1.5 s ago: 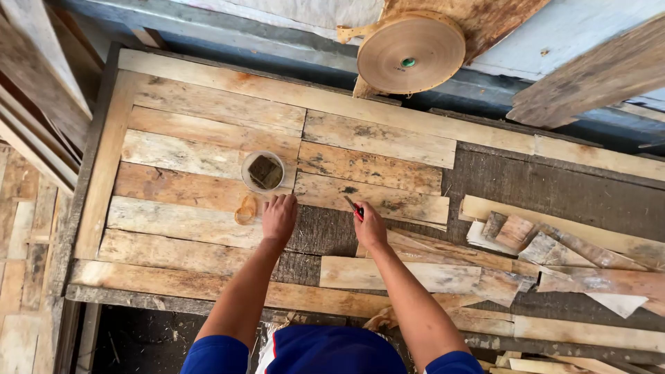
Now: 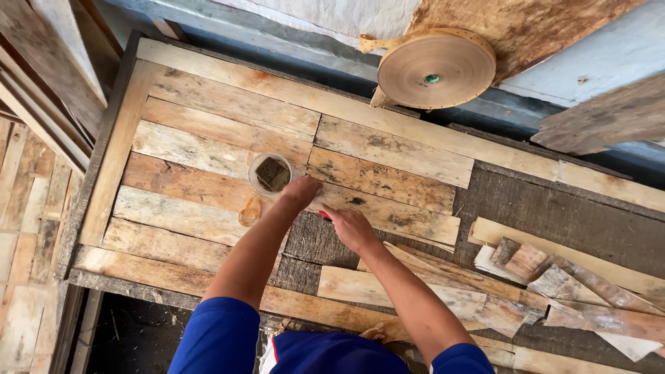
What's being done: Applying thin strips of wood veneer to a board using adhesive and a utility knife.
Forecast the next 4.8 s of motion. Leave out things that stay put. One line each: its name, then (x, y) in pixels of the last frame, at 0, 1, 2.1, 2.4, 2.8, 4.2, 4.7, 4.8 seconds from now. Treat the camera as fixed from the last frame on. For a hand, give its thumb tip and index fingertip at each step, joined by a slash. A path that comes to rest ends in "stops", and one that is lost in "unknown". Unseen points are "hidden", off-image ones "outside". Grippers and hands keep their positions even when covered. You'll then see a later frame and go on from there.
red utility knife: (324, 214) (310, 209) (308, 207) (310, 208) (310, 208) (326, 212) stops
right hand: (334, 220)/(322, 204) (330, 213)/(306, 204) (327, 212)/(304, 200) (331, 213)/(306, 200) (334, 215)/(308, 200) (348, 215)/(327, 206) stops

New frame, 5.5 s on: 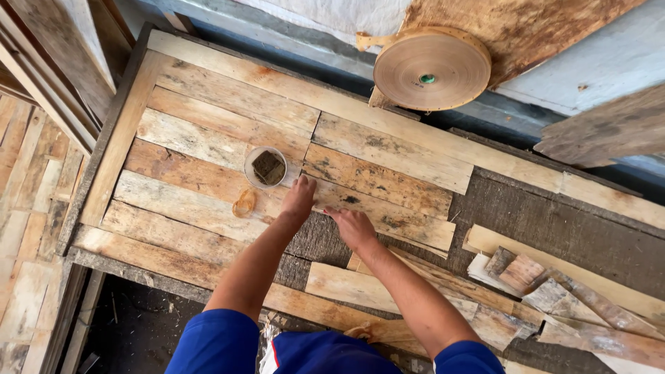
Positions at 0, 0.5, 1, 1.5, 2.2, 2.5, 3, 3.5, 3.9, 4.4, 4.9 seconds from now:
red utility knife: (325, 212) (336, 215) (347, 219) (356, 222) (358, 222) (361, 222) (377, 228) (379, 228) (385, 230) (361, 224) (358, 225)
left hand: (315, 204)/(312, 185) (315, 202)/(312, 184) (316, 203)/(312, 186) (312, 200)/(312, 187) (338, 211)/(331, 190) (338, 212)/(331, 190) (338, 213)/(332, 191) (348, 214)/(340, 192) (346, 218)/(343, 195) (338, 216)/(346, 196) (336, 217)/(344, 197)
right hand: (345, 217)/(326, 206) (362, 223)/(334, 207) (361, 235)/(347, 211) (379, 224)/(357, 217) (380, 225)/(357, 214) (382, 227)/(360, 215) (405, 236)/(378, 221) (402, 236)/(379, 223) (402, 238)/(385, 222) (375, 229)/(359, 218) (377, 231)/(356, 217)

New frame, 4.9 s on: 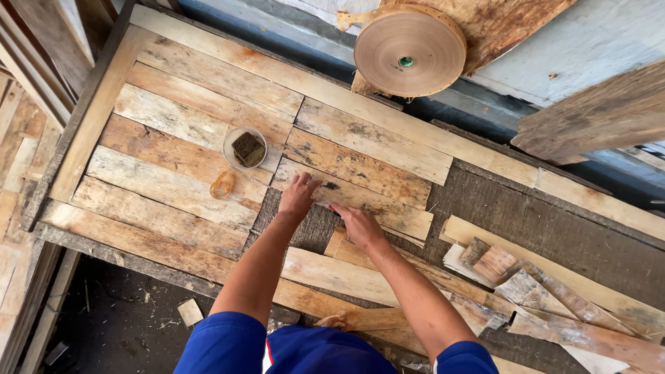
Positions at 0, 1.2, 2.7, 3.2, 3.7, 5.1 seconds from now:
red utility knife: (334, 209) (354, 212) (385, 229) (330, 210) (296, 194) (278, 186)
left hand: (313, 201)/(321, 181) (322, 203)/(319, 180) (318, 203)/(318, 181) (281, 176)/(297, 167) (280, 168)/(295, 165) (285, 166)/(294, 165)
right hand: (352, 215)/(332, 201) (369, 213)/(348, 207) (400, 235)/(383, 221) (340, 218)/(329, 203) (309, 199)/(294, 185) (300, 195)/(275, 176)

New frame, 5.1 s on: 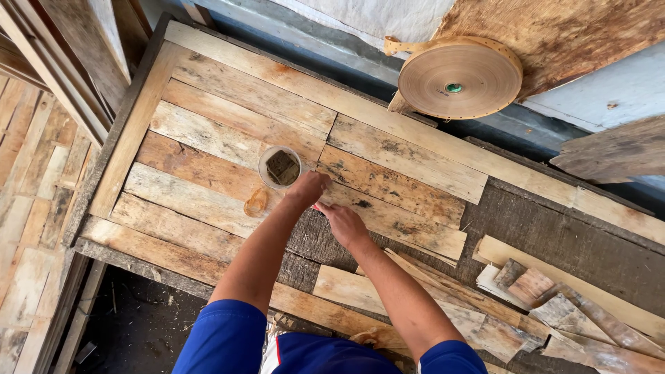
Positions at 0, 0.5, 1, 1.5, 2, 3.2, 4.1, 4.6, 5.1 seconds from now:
red utility knife: (317, 208) (325, 211) (340, 216) (342, 216) (343, 217) (399, 239) (391, 222) stops
left hand: (321, 185)/(330, 183) (317, 191)/(329, 181) (314, 189)/(327, 180) (323, 199)/(327, 182) (321, 197)/(327, 183) (319, 198)/(327, 181) (334, 220)/(341, 209) (321, 218)/(335, 212) (335, 216)/(334, 212)
right hand: (338, 217)/(314, 198) (344, 217)/(322, 204) (359, 222)/(337, 210) (364, 220)/(338, 211) (368, 225)/(341, 212) (411, 247)/(397, 231) (394, 231)/(393, 218) stops

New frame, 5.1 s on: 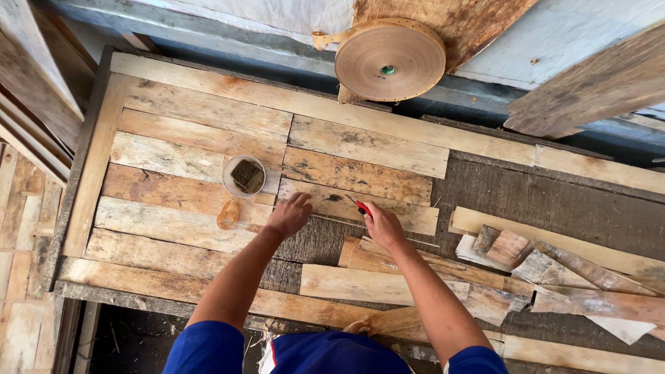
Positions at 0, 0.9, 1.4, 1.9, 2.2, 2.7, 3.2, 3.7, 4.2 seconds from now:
red utility knife: (362, 207) (374, 227) (412, 229) (411, 233) (385, 226) (377, 227) stops
long thin veneer sliver: (355, 223) (359, 237) stops
left hand: (309, 214)/(308, 210) (316, 230)/(316, 225) (349, 227)/(355, 218) (343, 223)/(356, 211) (341, 222)/(354, 211) (344, 220)/(354, 212) (354, 219)/(353, 212) stops
right hand: (366, 217)/(365, 204) (378, 236)/(378, 220) (414, 237)/(414, 224) (416, 239)/(409, 227) (394, 231)/(385, 224) (391, 230)/(380, 224) (391, 231)/(377, 225) (400, 231)/(379, 224) (398, 231)/(382, 227)

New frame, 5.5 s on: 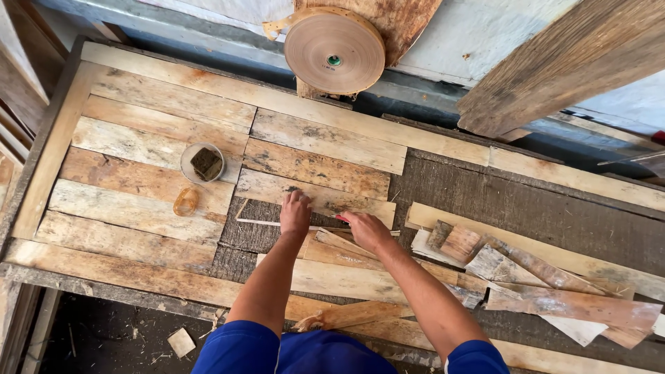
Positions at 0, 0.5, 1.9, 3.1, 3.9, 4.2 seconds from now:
red utility knife: (342, 218) (338, 219) (349, 219) (380, 226) (414, 235) (362, 221)
right hand: (355, 222)/(343, 216) (348, 225)/(340, 217) (370, 225)/(353, 218) (398, 233)/(383, 226) (423, 243)/(415, 234) (373, 227)/(363, 220)

